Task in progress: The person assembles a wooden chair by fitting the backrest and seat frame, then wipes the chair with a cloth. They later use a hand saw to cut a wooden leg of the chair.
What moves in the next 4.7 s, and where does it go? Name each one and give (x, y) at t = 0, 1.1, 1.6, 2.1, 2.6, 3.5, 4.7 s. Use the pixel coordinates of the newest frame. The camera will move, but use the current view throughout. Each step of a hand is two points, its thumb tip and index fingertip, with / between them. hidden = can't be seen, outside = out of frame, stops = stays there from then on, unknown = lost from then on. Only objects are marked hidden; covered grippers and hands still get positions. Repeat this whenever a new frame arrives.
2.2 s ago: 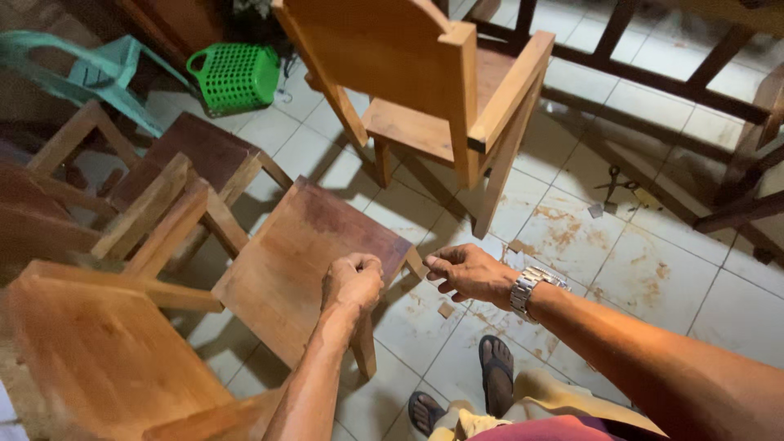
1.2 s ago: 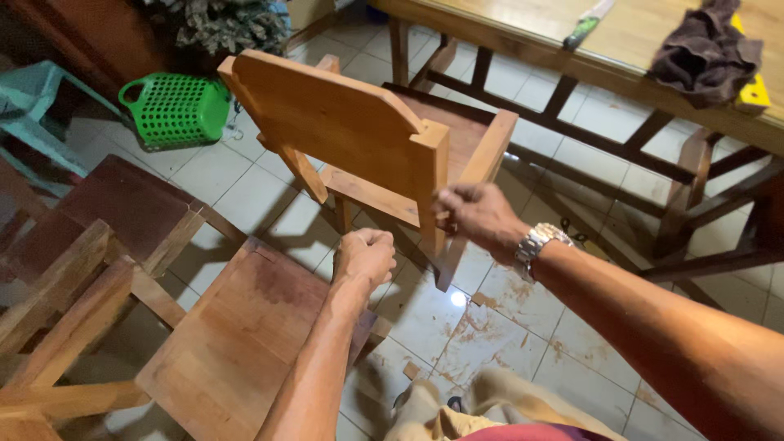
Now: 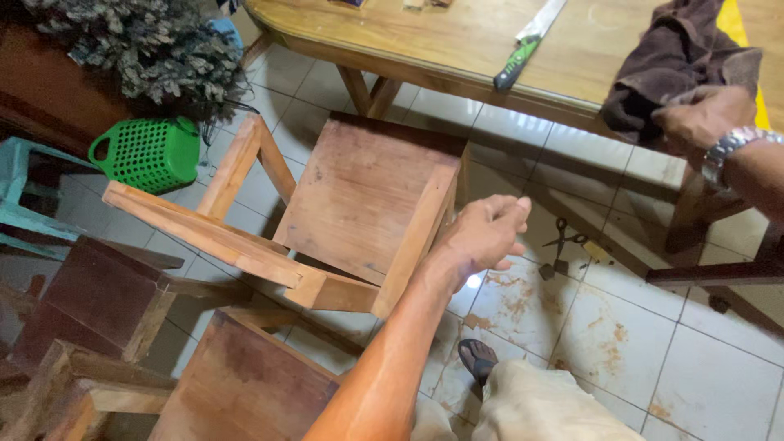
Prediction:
dark brown cloth: (676, 67) outside outside outside outside outside outside
left hand: (525, 202)/(524, 206) (301, 433)/(310, 422) outside outside outside outside outside
right hand: (665, 109)/(669, 110) (271, 434)/(272, 432) outside outside outside outside outside

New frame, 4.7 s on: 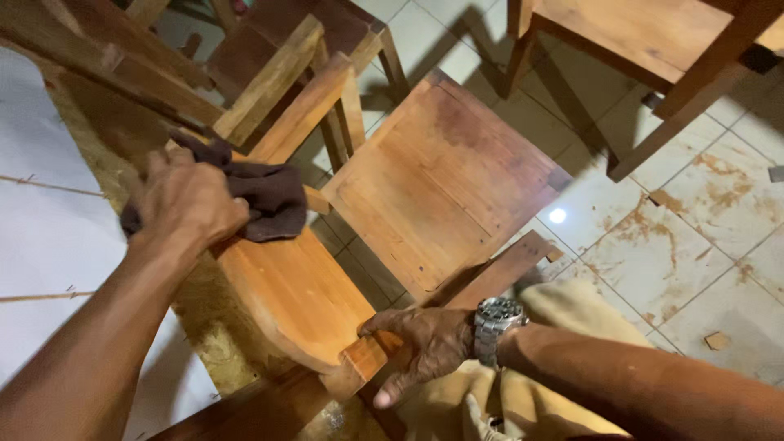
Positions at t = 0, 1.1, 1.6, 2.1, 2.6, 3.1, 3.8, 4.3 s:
dark brown cloth: (251, 196) (289, 224) (319, 221) (385, 273) (353, 154) (458, 113) (487, 166) (463, 135)
left hand: (245, 212)/(209, 191) (325, 267)/(317, 260) (315, 242)/(302, 227) (369, 279)/(369, 267) (344, 156)/(329, 162) (445, 99)/(436, 93) (488, 168)/(478, 173) (455, 152)/(445, 132)
right hand: (375, 379)/(372, 342) (481, 335)/(479, 292) (494, 338)/(498, 329) (499, 328)/(509, 318) (502, 255)/(507, 251) (483, 151)/(494, 133) (482, 184)/(500, 156) (507, 171)/(518, 151)

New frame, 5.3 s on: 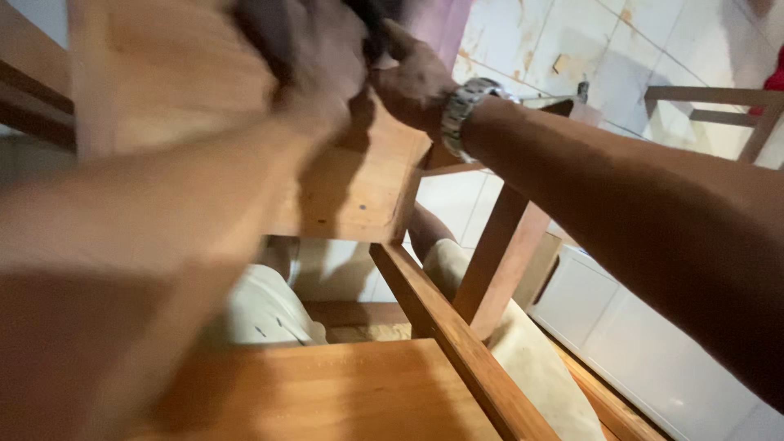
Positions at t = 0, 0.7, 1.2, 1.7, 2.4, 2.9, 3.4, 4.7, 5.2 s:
dark brown cloth: (288, 31) (178, 11) (319, 92) (188, 106) outside (305, 29) outside (58, 87) (8, 10)
left hand: (341, 32)/(342, 17) (261, 43)/outside (307, 157)/(309, 151) (221, 103)/(187, 79) outside (261, 2)/outside outside outside outside
right hand: (364, 74)/(370, 30) (349, 149)/(329, 110) (341, 153)/(325, 139) (284, 139)/(277, 112) (327, 144)/(332, 121) (340, 121)/(342, 99) (350, 125)/(363, 97) outside outside

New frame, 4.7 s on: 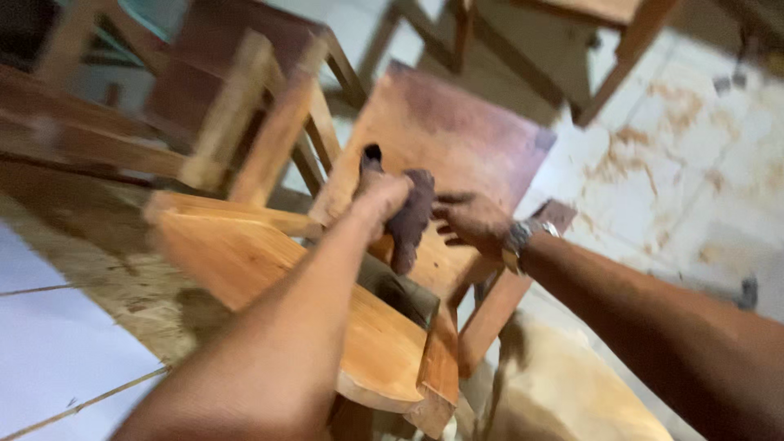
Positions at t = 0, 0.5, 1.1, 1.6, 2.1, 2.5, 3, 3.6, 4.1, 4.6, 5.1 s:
dark brown cloth: (404, 211) (408, 182) (429, 184) (433, 191) stops
light wooden armchair: (576, 25) (576, 25) (576, 25) (576, 25) outside outside outside outside outside outside outside
left hand: (410, 179)/(389, 174) (413, 143)/(409, 134) (541, 150)/(543, 166) (633, 75)/(631, 83) outside outside outside outside outside outside outside
right hand: (439, 212)/(431, 200) (475, 194)/(466, 177) (567, 167)/(545, 167) (632, 107)/(611, 133) outside outside outside outside outside outside outside

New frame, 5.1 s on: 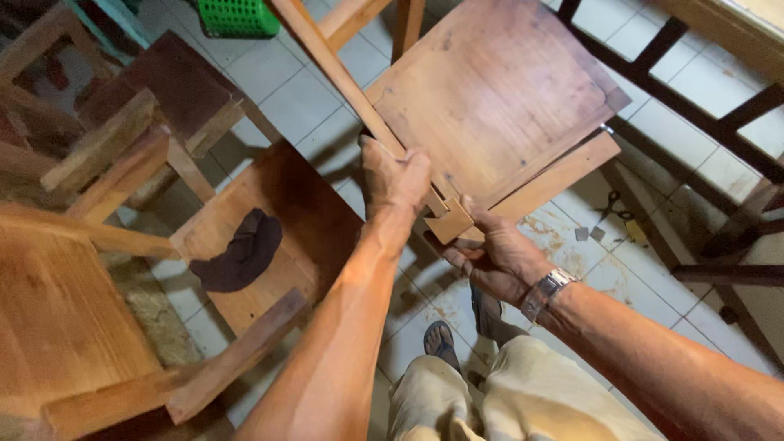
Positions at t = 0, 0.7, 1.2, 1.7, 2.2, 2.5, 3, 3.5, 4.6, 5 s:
light wooden armchair: (447, 116) (466, 227) (463, 236) (487, 287) outside outside outside outside (380, 376) (379, 388)
left hand: (414, 147)/(390, 134) (395, 207)/(368, 210) (334, 137)/(331, 141) (377, 220)/(370, 215) (401, 363)/(390, 361) outside/(411, 415) outside outside (256, 412)/(270, 403) (260, 414)/(275, 406)
right hand: (468, 198)/(449, 207) (449, 307)/(430, 325) (452, 339)/(441, 350) (394, 206)/(381, 211) (425, 251)/(422, 258) (442, 328)/(428, 324) (428, 414)/(412, 424) outside (406, 402)/(424, 413) (409, 405)/(422, 418)

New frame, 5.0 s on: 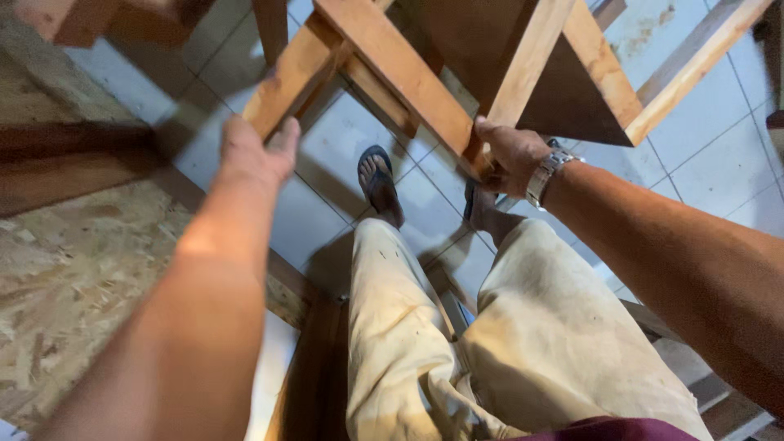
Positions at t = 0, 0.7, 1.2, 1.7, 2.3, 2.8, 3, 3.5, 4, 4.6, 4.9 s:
light wooden armchair: (466, 67) (465, 45) (496, 39) (505, 28) (493, 65) (491, 112) (486, 102) (468, 112) (433, 81) (456, 74) (470, 58)
left hand: (238, 117)/(258, 114) (429, 134)/(397, 136) (534, 130)/(494, 118) (607, 126)/(578, 142) (679, 131)/(634, 144) (689, 134)/(646, 144) (687, 120)/(645, 138) (703, 108)/(664, 120) (654, 86)/(606, 40) (642, 94)/(633, 41) (644, 86)/(639, 33)
right hand: (478, 118)/(482, 141) (524, 125)/(514, 141) (591, 126)/(567, 136) (627, 121)/(605, 129) (696, 112)/(663, 123) (708, 128)/(678, 132) (703, 115)/(677, 116) (746, 77)/(715, 85) (742, 77)/(712, 60) (740, 8)/outside (745, 16)/outside

